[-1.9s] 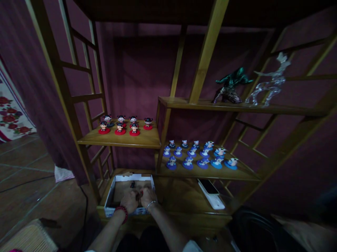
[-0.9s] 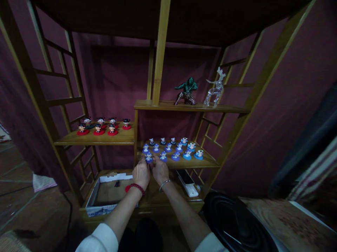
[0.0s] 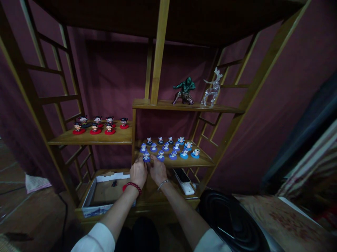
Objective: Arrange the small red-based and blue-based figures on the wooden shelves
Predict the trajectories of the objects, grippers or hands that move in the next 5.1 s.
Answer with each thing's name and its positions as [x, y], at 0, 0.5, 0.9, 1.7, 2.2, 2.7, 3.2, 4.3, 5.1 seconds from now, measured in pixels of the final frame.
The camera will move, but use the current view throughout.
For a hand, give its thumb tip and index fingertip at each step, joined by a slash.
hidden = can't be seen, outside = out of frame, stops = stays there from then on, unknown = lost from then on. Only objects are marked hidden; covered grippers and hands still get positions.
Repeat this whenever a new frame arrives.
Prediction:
left hand: [143, 162]/[144, 157] [143, 173]/[146, 167] [143, 172]/[145, 168] [142, 175]/[145, 167] [142, 176]/[145, 168] [142, 176]/[146, 168] [142, 176]/[145, 168] [143, 178]/[147, 168] [141, 179]/[145, 168]
right hand: [149, 163]/[148, 155] [158, 144]/[156, 139] [158, 138]/[154, 137] [150, 143]/[147, 140] [151, 142]/[148, 140] [152, 142]/[149, 140] [152, 141]/[148, 137] [155, 150]/[151, 145] [155, 146]/[151, 141]

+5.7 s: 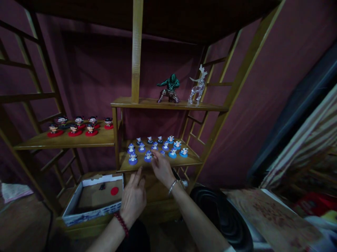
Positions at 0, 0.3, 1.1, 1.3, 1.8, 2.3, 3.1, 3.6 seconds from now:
left hand: [139, 186]/[145, 178] [145, 178]/[149, 175] [146, 172]/[150, 173] [146, 172]/[150, 173] [146, 172]/[149, 174] [156, 181]/[161, 178] [160, 171]/[164, 170] [159, 171]/[164, 171]
right hand: [153, 158]/[150, 150] [156, 171]/[150, 163] [155, 170]/[149, 163] [155, 170]/[149, 163] [156, 171]/[148, 164] [170, 171]/[165, 165] [167, 169]/[163, 163] [167, 170]/[163, 164]

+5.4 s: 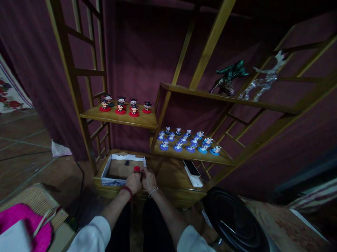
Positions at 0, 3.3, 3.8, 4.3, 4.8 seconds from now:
left hand: [139, 180]/[142, 177] [133, 159]/[132, 158] [133, 162]/[132, 163] [130, 161]/[132, 163] [130, 165]/[133, 165]
right hand: [144, 174]/[139, 171] [138, 174]/[134, 171] [137, 171]/[134, 171] stops

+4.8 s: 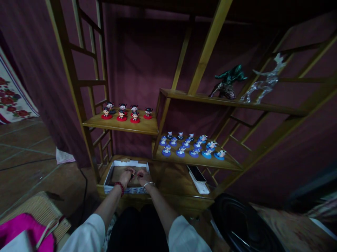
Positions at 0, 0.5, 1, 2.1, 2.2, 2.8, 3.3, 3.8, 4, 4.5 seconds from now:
red round base: [141, 175] [138, 182] [136, 191] [133, 207] [132, 208] [136, 213] [135, 217] [137, 217] [137, 215] [137, 212]
small black-haired doll figure: [133, 172] [133, 177] [133, 183] [132, 195] [132, 196] [137, 200] [139, 203] [145, 203] [146, 199] [152, 198]

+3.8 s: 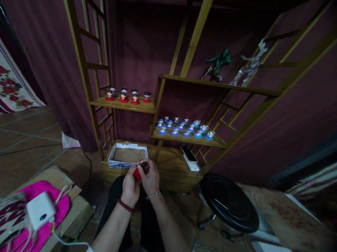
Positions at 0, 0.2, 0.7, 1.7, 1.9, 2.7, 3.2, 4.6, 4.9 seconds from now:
red round base: [137, 174] [138, 173] [137, 171] [138, 172] [136, 170] [131, 167] [128, 164] [128, 158] [127, 154]
small black-haired doll figure: [144, 165] [145, 163] [149, 162] [148, 165] [145, 164] [133, 161] [134, 159] [135, 154] [136, 151]
right hand: [141, 167]/[142, 163] [145, 165]/[145, 160] [149, 164]/[148, 158] [145, 164]/[145, 160] [142, 164]/[142, 160] [133, 161]/[132, 156] [132, 159]/[131, 154] [133, 154]/[133, 148] [133, 152]/[134, 148]

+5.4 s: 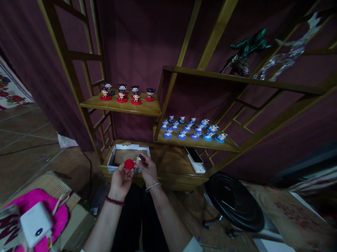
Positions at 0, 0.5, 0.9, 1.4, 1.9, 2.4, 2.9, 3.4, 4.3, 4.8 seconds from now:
red round base: [129, 165] [132, 165] [135, 166] [136, 166] [137, 167] [137, 168] [138, 169] [137, 171] stops
small black-haired doll figure: [140, 159] [142, 160] [143, 161] [143, 162] [143, 162] [143, 162] [144, 163] [143, 166] stops
left hand: [126, 164]/[129, 160] [129, 166]/[131, 161] [131, 166]/[133, 161] [132, 166]/[133, 160] [133, 167]/[135, 160] [134, 166]/[135, 163] [134, 167]/[136, 165] [134, 168]/[136, 167] [135, 170]/[135, 169] [133, 170]/[134, 166]
right hand: [138, 160]/[139, 154] [139, 162]/[141, 155] [141, 164]/[142, 156] [140, 165]/[141, 156] [140, 165]/[141, 157] [141, 166]/[139, 157] [141, 167]/[140, 158] [141, 170]/[138, 163] [141, 173]/[137, 167] [139, 171]/[138, 164]

